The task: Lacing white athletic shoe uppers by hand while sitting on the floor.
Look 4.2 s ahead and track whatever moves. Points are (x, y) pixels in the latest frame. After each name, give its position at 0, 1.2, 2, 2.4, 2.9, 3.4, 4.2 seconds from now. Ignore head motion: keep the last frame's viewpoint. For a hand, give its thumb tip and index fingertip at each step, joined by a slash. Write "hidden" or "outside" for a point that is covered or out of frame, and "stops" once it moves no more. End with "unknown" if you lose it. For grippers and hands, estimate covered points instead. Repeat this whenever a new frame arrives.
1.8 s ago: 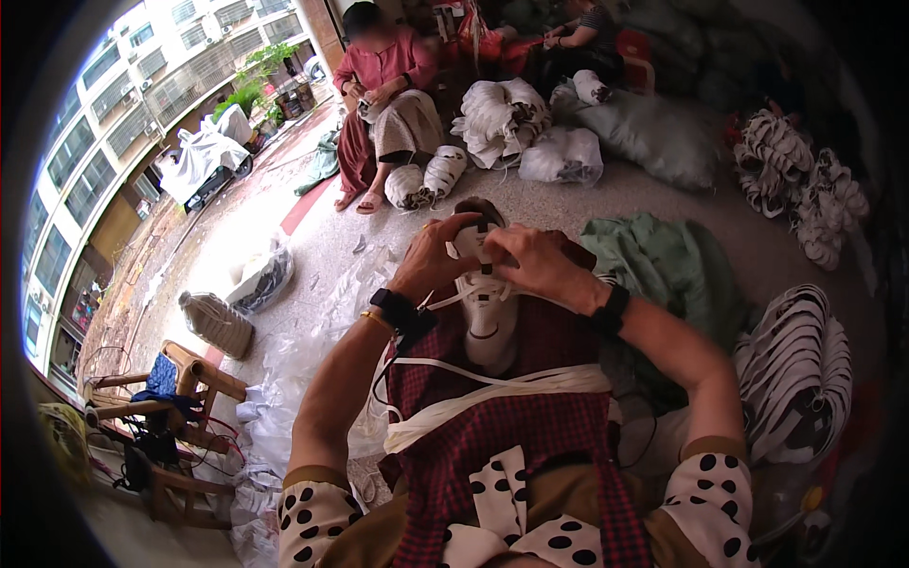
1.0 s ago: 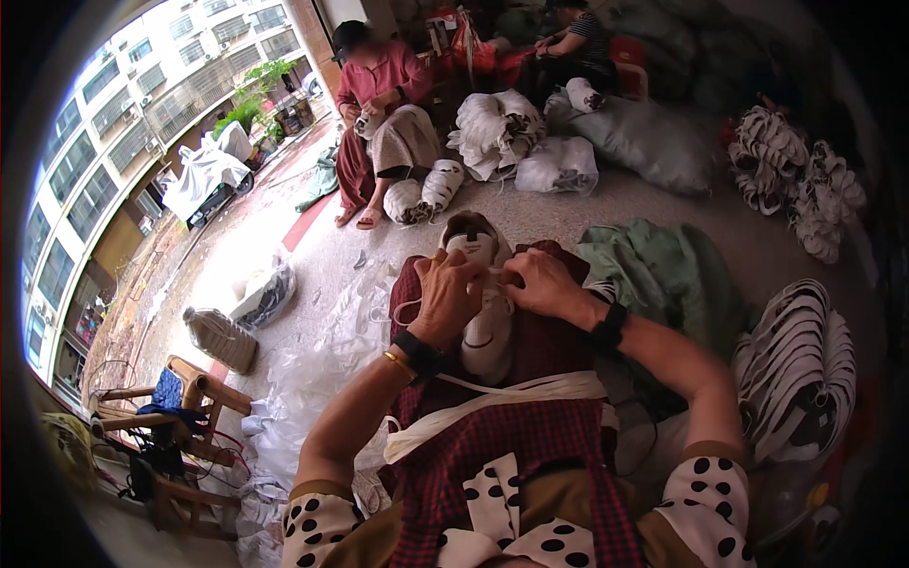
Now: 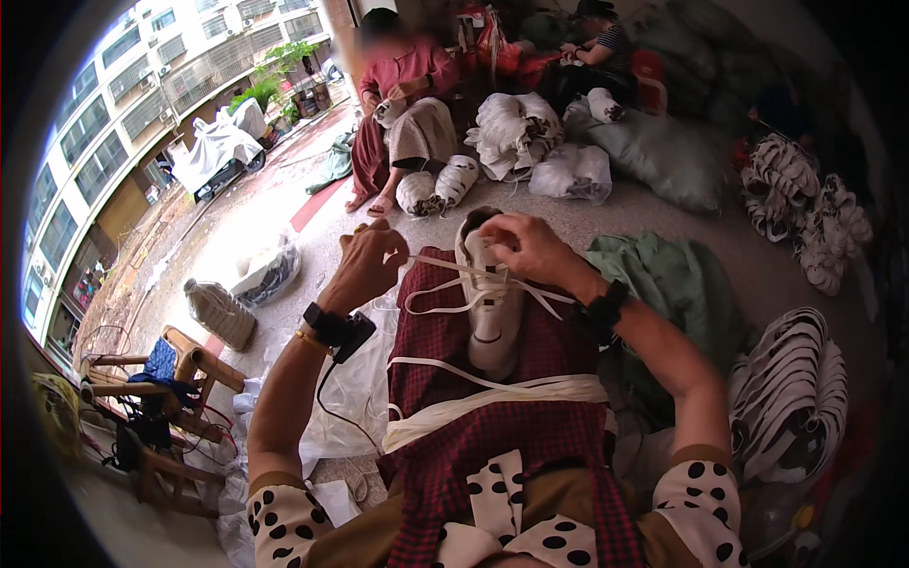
white flat shoelace: (473, 280) (490, 292) stops
left hand: (399, 257)/(400, 256) (484, 278)/(481, 263) (487, 273)/(488, 259) (490, 268)/(493, 256) (487, 269)/(486, 257) (486, 274)/(491, 248) (483, 277)/(477, 269)
right hand: (490, 253)/(484, 239) (509, 275)/(513, 272) (514, 275)/(518, 274) (516, 277)/(520, 279) (509, 275)/(513, 272) (502, 278)/(511, 272) (505, 273)/(508, 264)

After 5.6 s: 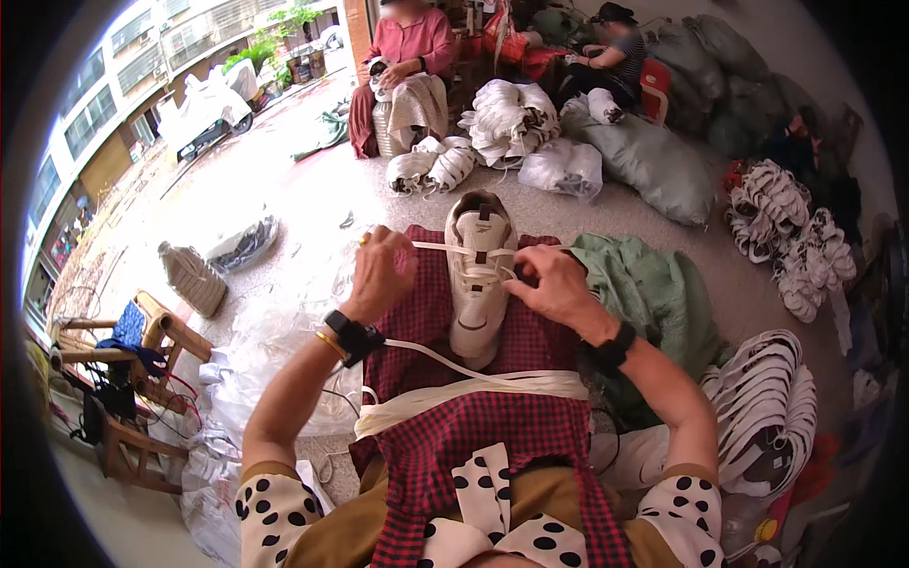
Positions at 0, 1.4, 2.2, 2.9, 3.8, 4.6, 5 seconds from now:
left hand: (411, 259)/(407, 250) (443, 248)/(439, 238) (405, 254)/(405, 237) (459, 262)/(457, 244) (435, 240)/(430, 258) (459, 275)/(458, 269) (459, 271)/(458, 266)
right hand: (514, 283)/(521, 261) (530, 263)/(507, 231) (520, 264)/(503, 243) (507, 267)/(507, 256) (498, 260)/(502, 256) (499, 251)/(500, 249) (496, 252)/(503, 254)

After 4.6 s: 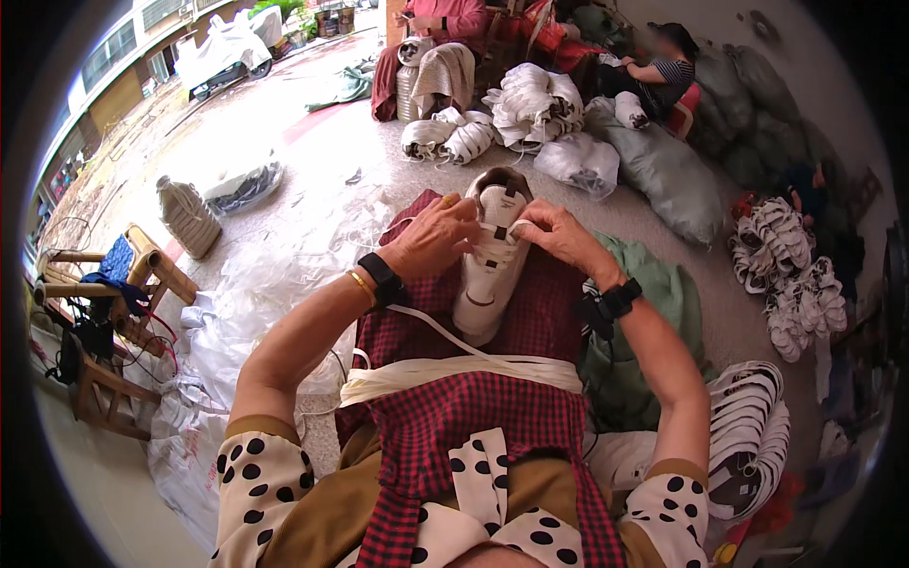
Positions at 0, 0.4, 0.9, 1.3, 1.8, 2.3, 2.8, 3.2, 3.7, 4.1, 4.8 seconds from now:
left hand: (472, 248)/(471, 242) (473, 243)/(473, 238) (467, 245)/(462, 241) (481, 202)/(479, 186) (481, 235)/(485, 222) (482, 234)/(477, 232) (472, 226)/(476, 219) (491, 198)/(482, 186) (481, 208)/(476, 195) (462, 230)/(449, 233) (388, 215)/(395, 209)
right hand: (516, 230)/(516, 229) (513, 231)/(519, 234) (565, 217)/(550, 226) (533, 217)/(533, 203) (526, 243)/(519, 227) (514, 231)/(520, 229) (536, 233)/(546, 238) (510, 206)/(517, 191) (511, 209)/(520, 201) (537, 231)/(545, 239) (570, 247)/(570, 246)

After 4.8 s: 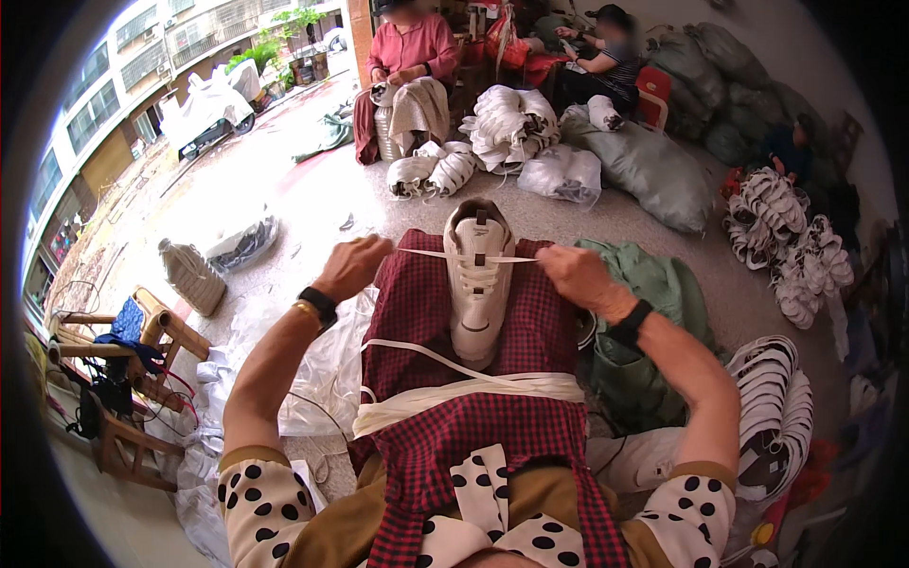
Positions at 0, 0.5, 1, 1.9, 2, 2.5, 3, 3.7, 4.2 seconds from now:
left hand: (378, 258)/(384, 251) (224, 242)/(225, 235) (226, 252)/(226, 247) (231, 258)/(233, 255) (230, 258)/(232, 255) (223, 261)/(226, 254) (305, 222)/(309, 213) (445, 263)/(450, 260) (441, 260)/(442, 258)
right hand: (553, 261)/(553, 261) (704, 265)/(703, 265) (606, 276)/(603, 258) (685, 290)/(684, 289) (694, 291)/(693, 291) (691, 296)/(692, 297) (633, 266)/(633, 263) (509, 264)/(515, 260) (506, 258)/(512, 254)

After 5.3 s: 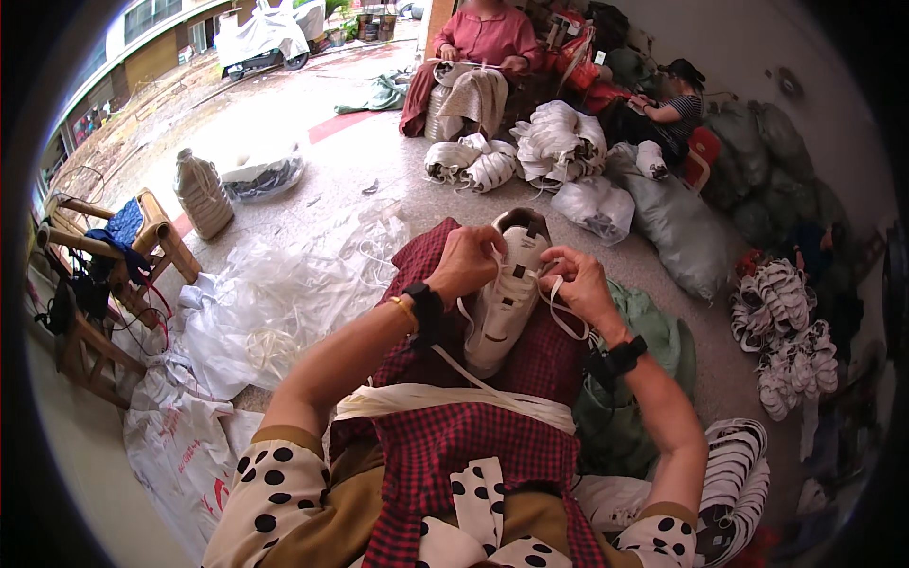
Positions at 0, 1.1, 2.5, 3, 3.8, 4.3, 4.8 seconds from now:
white flat shoelace: (516, 283) (506, 285) (516, 265) (511, 261) (510, 262) (507, 267) (523, 275)
left hand: (493, 259)/(497, 251) (495, 253)/(490, 248) (474, 145)/(492, 140) (413, 229)/(416, 212) (378, 207)/(387, 202) (406, 207)/(410, 204) (527, 250)/(527, 248)
right hand: (545, 280)/(544, 260) (534, 248)/(539, 252) (590, 211)/(575, 220) (604, 276)/(608, 269) (638, 294)/(637, 295) (582, 276)/(584, 273) (553, 262)/(555, 261)

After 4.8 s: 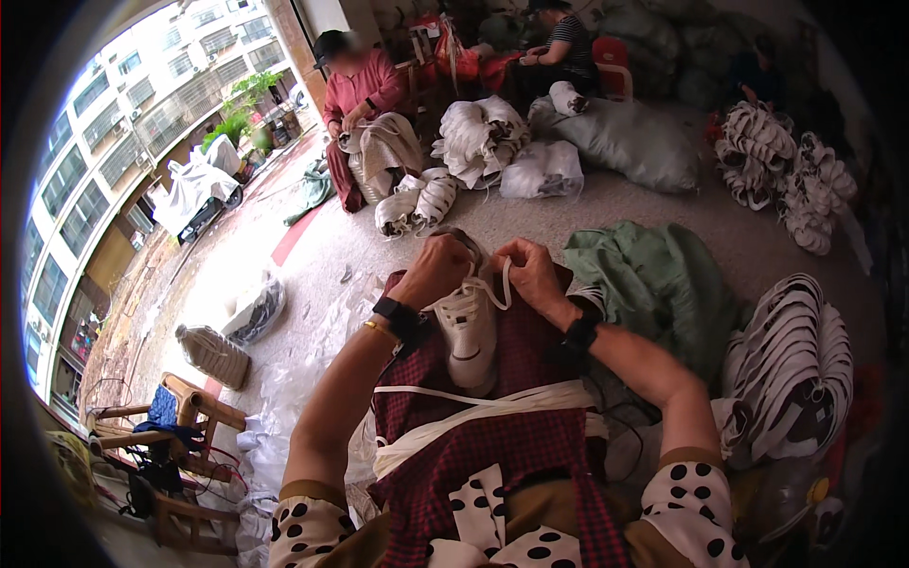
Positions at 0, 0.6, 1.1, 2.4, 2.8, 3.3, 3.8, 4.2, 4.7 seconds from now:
white athletic shoe upper: (466, 312) (466, 315) (467, 320) (462, 319) (463, 320) (467, 317) (468, 308) (465, 309) (491, 257)
white flat shoelace: (473, 287) (477, 289) (484, 291) (443, 292) (441, 284) (448, 286) (461, 278) (461, 284) (511, 232)
left hand: (462, 264)/(463, 262) (467, 271)/(479, 264) (473, 266)/(479, 264) (428, 285)/(429, 283) (428, 283)/(427, 276) (434, 286)/(437, 280) (415, 290)/(415, 279) (407, 298)/(409, 289) (416, 273)/(423, 267)
right hand: (493, 259)/(495, 257) (491, 270)/(491, 265) (491, 269)/(486, 254) (445, 266)/(430, 254) (448, 270)/(436, 257) (445, 268)/(435, 260) (493, 242)/(492, 229) (457, 251)/(466, 250) (511, 187)/(498, 200)

